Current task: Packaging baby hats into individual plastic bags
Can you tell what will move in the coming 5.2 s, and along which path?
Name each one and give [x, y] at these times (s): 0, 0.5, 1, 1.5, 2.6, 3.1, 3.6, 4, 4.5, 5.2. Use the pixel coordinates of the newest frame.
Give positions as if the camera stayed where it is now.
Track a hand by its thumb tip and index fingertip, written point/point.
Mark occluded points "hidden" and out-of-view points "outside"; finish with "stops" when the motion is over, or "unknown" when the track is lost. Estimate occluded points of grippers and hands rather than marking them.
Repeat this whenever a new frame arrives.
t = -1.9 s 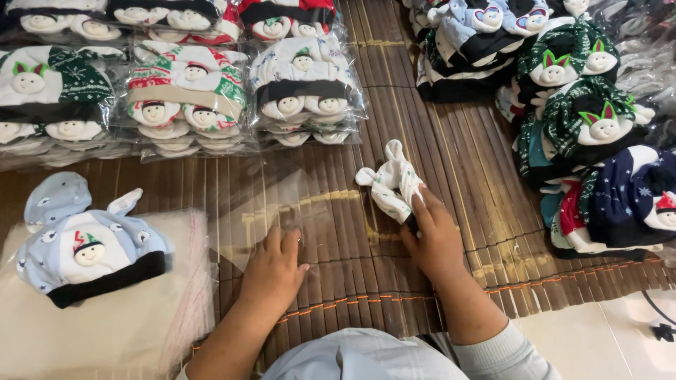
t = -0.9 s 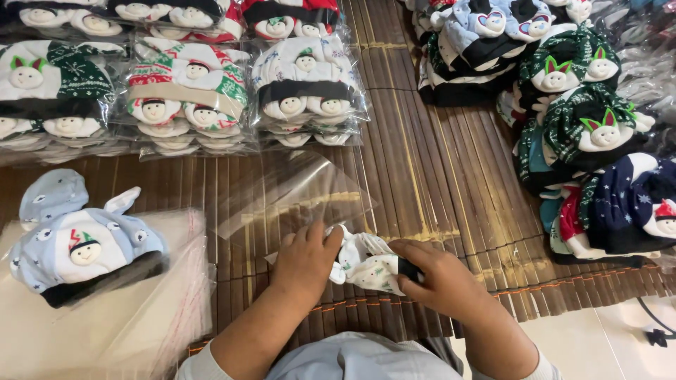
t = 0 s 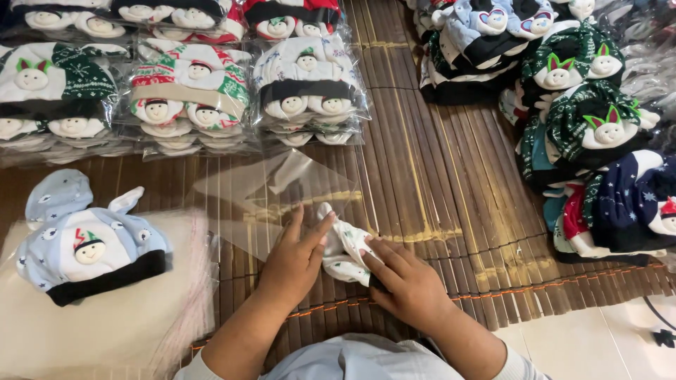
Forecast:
white baby hat set with ears and black brim: [349, 251] [363, 236] [346, 235] [344, 238] [334, 223] [330, 220] [329, 214] [337, 211] [352, 213] [338, 213]
clear plastic bag: [280, 203] [285, 208] [291, 221] [298, 217] [307, 214] [307, 211] [311, 211] [320, 210] [338, 216] [353, 237]
left hand: [322, 245]/[332, 216] [319, 237]/[331, 211] [344, 256]/[354, 224] [344, 258]/[330, 207] [365, 264]/[369, 221] [365, 267]/[376, 228] [369, 274]/[385, 238] [391, 293]/[403, 250] [344, 267]/[376, 246] [365, 291]/[383, 272]
right hand: [374, 287]/[365, 253] [384, 258]/[390, 230] [368, 273]/[370, 235] [364, 279]/[363, 248] [358, 273]/[362, 242] [363, 273]/[367, 233] [369, 266]/[377, 230] [378, 259]/[391, 224] [378, 255]/[386, 229] [358, 253]/[374, 212]

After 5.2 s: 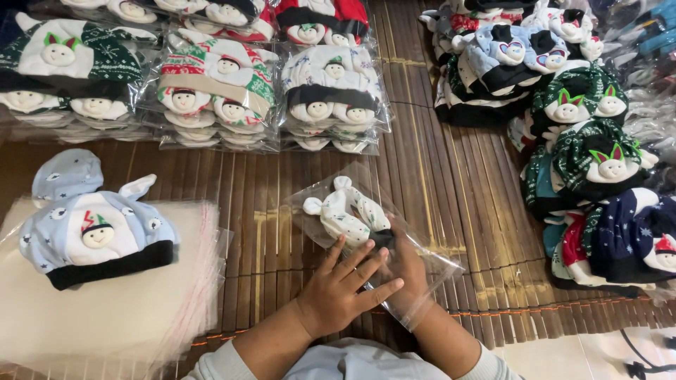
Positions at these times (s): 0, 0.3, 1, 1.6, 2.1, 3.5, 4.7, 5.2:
white baby hat set with ears and black brim: [355, 217] [352, 219] [360, 230] [368, 235] [362, 231] [353, 252] [346, 240] [348, 219]
clear plastic bag: [372, 243] [368, 244] [373, 257] [375, 259] [370, 259] [364, 271] [356, 250] [345, 242]
left hand: [380, 296]/[400, 279] [375, 289]/[390, 269] [376, 300]/[392, 284] [372, 316]/[391, 301] [380, 316]/[401, 302] [337, 239]/[325, 203] [285, 211]/[291, 192] [339, 201]/[333, 176]
right hand: [372, 259]/[390, 220] [368, 272]/[389, 228] [401, 282]/[397, 267] [391, 286]/[383, 265] [368, 289]/[354, 259] [422, 357]/[390, 338] [353, 170]/[355, 152] [365, 183]/[360, 167]

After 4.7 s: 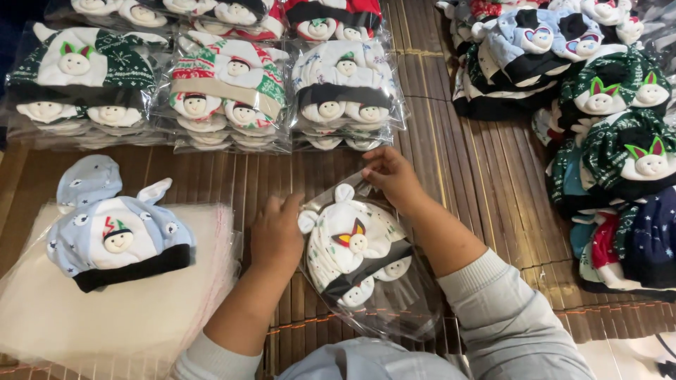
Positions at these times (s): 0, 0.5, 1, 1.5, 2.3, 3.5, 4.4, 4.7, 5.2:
white baby hat set with ears and black brim: [356, 246] [358, 225] [349, 227] [355, 227] [353, 228] [352, 222] [349, 218] [349, 216] [351, 221]
clear plastic bag: [367, 256] [354, 250] [350, 250] [354, 252] [351, 249] stops
left hand: [294, 217]/[300, 198] [349, 208]/[342, 182] [357, 234]/[343, 193] [351, 233]/[346, 192] [310, 277]/[318, 230] [309, 275]/[317, 230] [349, 225]/[345, 187] [349, 224]/[344, 187] [337, 220]/[332, 187]
right hand: [363, 174]/[365, 156] [375, 189]/[370, 173] [353, 225]/[348, 193] [359, 221]/[359, 190] [404, 270]/[398, 228] [405, 269]/[397, 223] [352, 221]/[349, 187] [351, 220]/[348, 186] [365, 216]/[372, 180]

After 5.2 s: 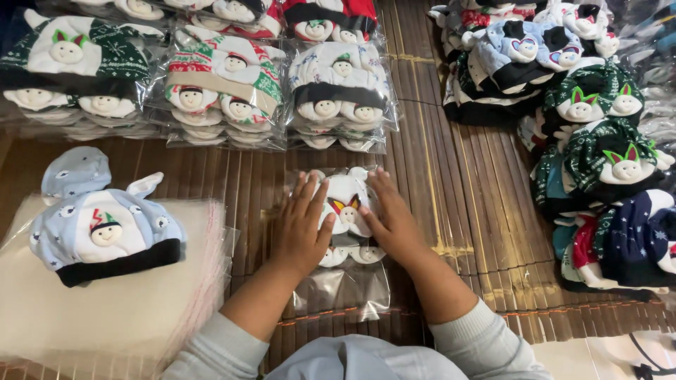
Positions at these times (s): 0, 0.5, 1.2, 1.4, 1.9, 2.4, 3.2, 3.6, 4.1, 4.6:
clear plastic bag: [342, 241] [343, 244] [345, 241] [345, 242] [343, 243] [344, 244] [342, 233] [343, 223] [347, 206] [343, 212]
left hand: [333, 215]/[328, 181] [288, 264]/[283, 270] [291, 261]/[288, 262] [289, 258]/[286, 259] [289, 265]/[283, 269] [289, 268]/[287, 272] [286, 262]/[287, 262] [285, 256]/[288, 251] [287, 257]/[288, 250] [290, 261]/[294, 254]
right hand: [361, 211]/[368, 175] [403, 256]/[401, 254] [401, 246]/[402, 245] [401, 246]/[402, 245] [396, 271]/[399, 276] [396, 272]/[394, 275] [402, 261]/[400, 261] [406, 253]/[400, 253] [413, 254]/[410, 248] [401, 255]/[398, 252]

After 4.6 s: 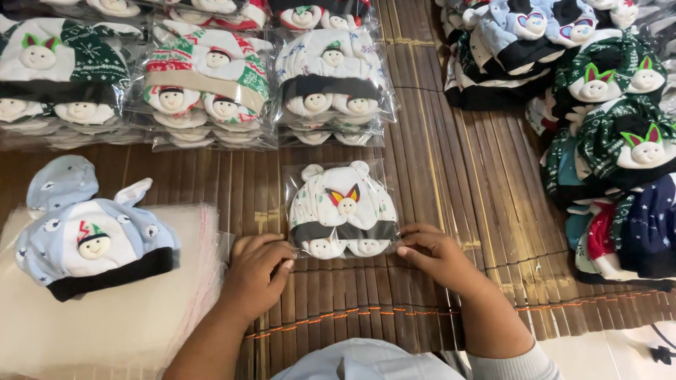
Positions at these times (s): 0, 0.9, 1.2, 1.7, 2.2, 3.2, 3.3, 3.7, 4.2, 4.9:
white baby hat set with ears and black brim: [342, 211] [342, 215] [344, 220] [346, 216] [346, 216] [346, 216] [346, 216] [346, 216] [342, 220] [332, 222]
clear plastic bag: [341, 211] [342, 215] [344, 220] [346, 216] [346, 216] [346, 216] [346, 216] [346, 216] [342, 220] [332, 222]
left hand: [288, 265]/[291, 257] [286, 253]/[282, 257] [299, 234]/[301, 212] [344, 209]/[345, 173] [345, 209]/[345, 174] [343, 207]/[341, 174] [344, 207]/[343, 173] [341, 206]/[340, 170] [322, 195]/[314, 159] [335, 212]/[316, 178]
right hand: [402, 253]/[400, 250] [399, 257]/[403, 252] [388, 232]/[392, 217] [351, 207]/[350, 175] [350, 207]/[349, 176] [349, 207]/[349, 174] [349, 206]/[349, 174] [348, 206]/[348, 175] [347, 201]/[350, 170] [335, 228]/[332, 189]

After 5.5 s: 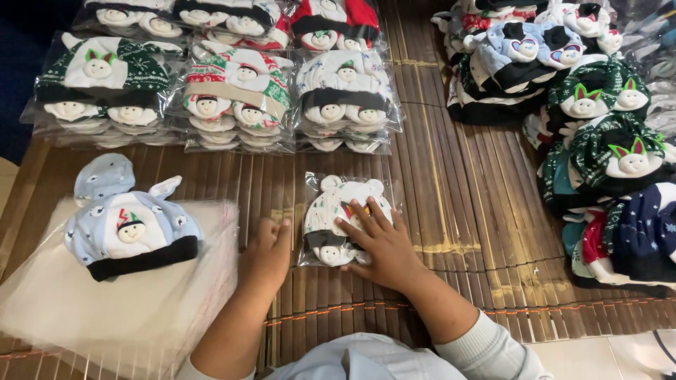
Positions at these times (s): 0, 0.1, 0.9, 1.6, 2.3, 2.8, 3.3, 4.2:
white baby hat set with ears and black brim: [346, 220] [347, 217] [348, 239] [354, 236] [418, 181] [484, 71] [436, 29] [417, 37]
clear plastic bag: [346, 220] [347, 217] [348, 239] [354, 233] [418, 179] [484, 71] [436, 29] [417, 37]
left hand: [290, 224]/[284, 237] [292, 231]/[294, 247] [320, 238]/[325, 227] [314, 246]/[324, 223] [338, 211]/[333, 186] [330, 217]/[336, 179] [332, 214]/[336, 187] [333, 211]/[337, 184]
right hand: [343, 271]/[336, 219] [340, 270]/[338, 217] [345, 297]/[346, 243] [403, 246]/[400, 229] [461, 202]/[464, 185] [532, 78]/[551, 59] [470, 8]/outside [395, 60]/[408, 41]

